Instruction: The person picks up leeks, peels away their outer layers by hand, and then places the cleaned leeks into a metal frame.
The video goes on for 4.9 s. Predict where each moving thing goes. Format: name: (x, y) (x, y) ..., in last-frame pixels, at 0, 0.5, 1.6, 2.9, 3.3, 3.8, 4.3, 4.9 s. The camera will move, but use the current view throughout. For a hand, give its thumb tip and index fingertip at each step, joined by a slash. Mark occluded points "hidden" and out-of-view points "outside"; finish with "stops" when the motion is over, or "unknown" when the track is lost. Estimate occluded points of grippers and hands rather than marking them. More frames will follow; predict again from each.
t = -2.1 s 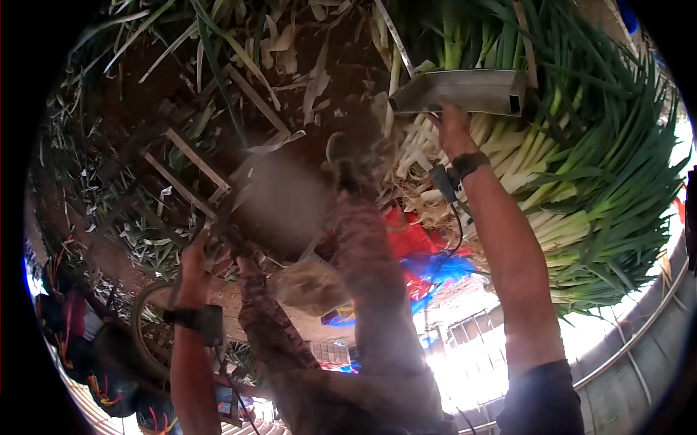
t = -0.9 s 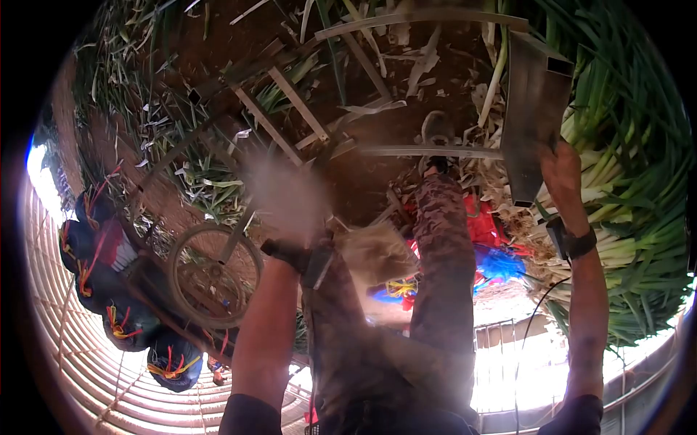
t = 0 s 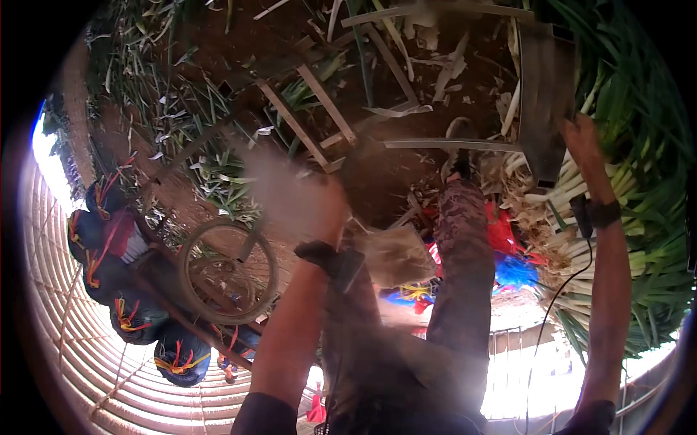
metal bundling frame: (307, 114) (309, 116) (310, 117) (298, 104) (279, 97) (273, 91) (286, 93) (284, 98)
metal end plate with two rails: (544, 98) (496, 56) (453, 64) (427, 47) (412, 33) (409, 35) (423, 35) (453, 7)
small stool with tan seat: (394, 256) (394, 256) (394, 256) hidden (410, 267) (388, 259) (402, 251) hidden
left hand: (333, 173)/(331, 175) (331, 176)/(334, 181) (330, 175)/(333, 178) (346, 191)/(337, 177) (307, 175)/(299, 162) (307, 184)/(308, 172) (333, 169)/(331, 156) (375, 144)/(376, 130)
right hand: (564, 117)/(567, 117) (512, 59)/(514, 60) (473, 64)/(476, 64) (476, 298)/(475, 291) (436, 261)/(441, 252) (406, 250)/(408, 245) (408, 252)/(414, 235) (460, 231)/(466, 221)

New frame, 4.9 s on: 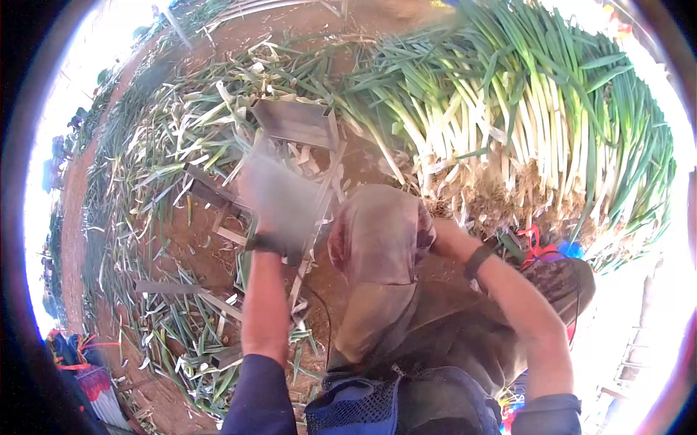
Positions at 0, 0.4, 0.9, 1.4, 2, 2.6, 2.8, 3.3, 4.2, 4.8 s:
metal bundling frame: (227, 234) (231, 235) (236, 229) (242, 225) stops
metal end plate with two rails: (294, 122) (290, 122) (315, 122) stops
bunch of leeks: hidden hidden hidden hidden hidden hidden hidden hidden (456, 173) (442, 190)
left hand: (261, 158)/(260, 154) (269, 159)/(268, 153) (291, 176)/(282, 169) (388, 293)/(364, 299) (382, 374)/(373, 370) (511, 270)/(509, 264) (504, 255)/(506, 253) (481, 252)/(472, 248) (458, 207)/(458, 210) (452, 183)/(452, 184)
right hand: (416, 239)/(415, 230) (464, 223)/(454, 201) (460, 244)/(460, 241) (444, 270)/(440, 263) (448, 257)/(448, 255) (513, 187)/(517, 181) (541, 158)/(553, 152) (533, 144)/(541, 148) (466, 211)/(464, 214) (443, 230)/(443, 228)

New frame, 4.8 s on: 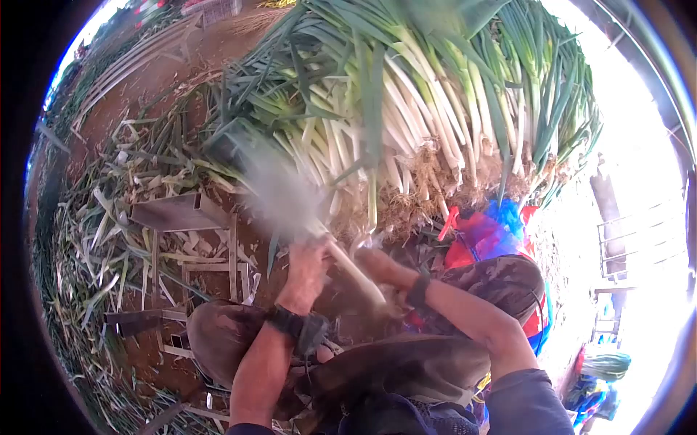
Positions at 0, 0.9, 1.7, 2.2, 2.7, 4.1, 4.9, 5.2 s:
bunch of leeks: (327, 234) (371, 173) (370, 177) (351, 163) (299, 195) (304, 194) (306, 197) (300, 189)
left hand: (329, 234)/(332, 231) (380, 257)/(376, 240) (380, 257)/(376, 243) (378, 235)/(378, 226) (345, 227)/(344, 226) (346, 231)/(347, 230) (347, 235)/(352, 221) (331, 218)/(340, 211)
right hand: (350, 268)/(350, 264) (431, 141)/(439, 133) (439, 150)/(439, 124) (374, 197)/(383, 196) (416, 143)/(423, 130) (402, 164)/(408, 155) (388, 295)/(397, 297) (374, 224)/(378, 224)

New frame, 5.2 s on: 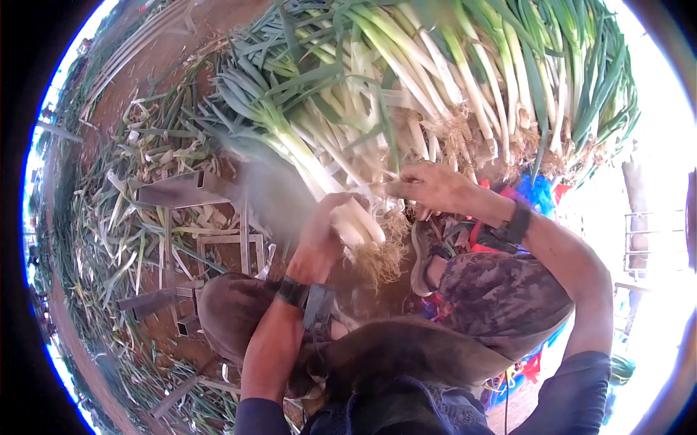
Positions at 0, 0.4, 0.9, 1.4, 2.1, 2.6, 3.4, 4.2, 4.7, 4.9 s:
bunch of leeks: (305, 163) (306, 157) (298, 158) (292, 173) (317, 282) (274, 386) hidden outside (341, 387) (323, 304)
left hand: (341, 197)/(352, 188) (357, 215)/(355, 190) (342, 192)/(346, 192) (342, 197)/(351, 205) (363, 355)/(371, 330) (312, 428)/(319, 395) unknown
right hand: (391, 205)/(397, 202) (366, 205)/(368, 214) (486, 132)/(496, 120) (490, 126)/(488, 135) (401, 390)/(394, 374) (333, 363)/(280, 352) unknown

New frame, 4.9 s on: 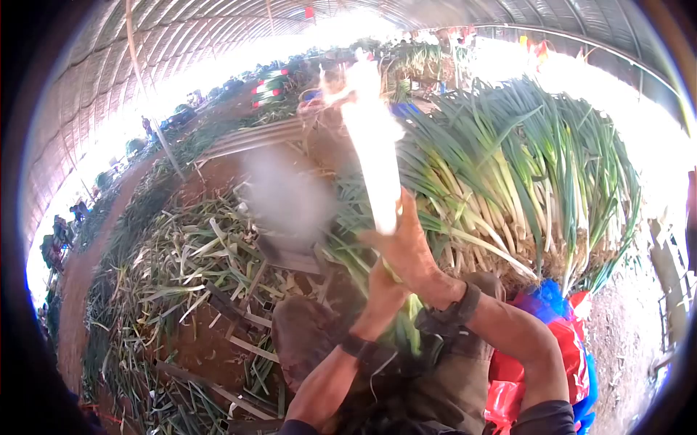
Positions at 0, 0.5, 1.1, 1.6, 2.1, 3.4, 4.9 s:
bunch of leeks: (392, 234) (420, 269) (349, 258) (91, 233) hidden (269, 326) (258, 316)
left hand: (420, 276)/(404, 243) (428, 302)/(427, 289) (376, 273)/(369, 247) (70, 228)/(59, 188) unknown
right hand: (369, 228)/(393, 187) (411, 116)/(420, 89) (511, 195)/(508, 162) (409, 210)/(403, 187) (304, 242)/(298, 224) (276, 295)/(273, 299) (263, 288)/(261, 294)

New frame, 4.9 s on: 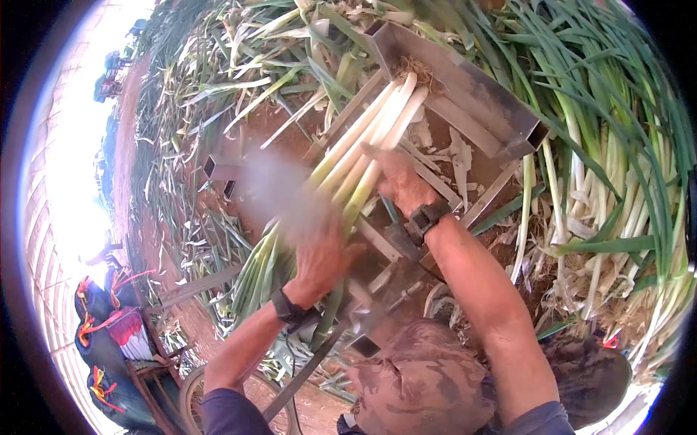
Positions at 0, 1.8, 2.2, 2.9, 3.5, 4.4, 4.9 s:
bunch of leeks: (338, 185) (326, 197) stops
thin curved leek: (663, 337) (663, 337) (659, 285) (615, 342) (555, 316) stops
left hand: (345, 230)/(328, 192) (339, 248)/(359, 222) (293, 321)/(301, 293) outside outside outside/(524, 432) (590, 391)/(602, 382)
right hand: (363, 139)/(356, 143) (612, 268)/(615, 260) (645, 334)/(664, 319) (601, 369)/(604, 352) (594, 330)/(602, 297) (670, 295)/(669, 292) (678, 305)/(679, 305)

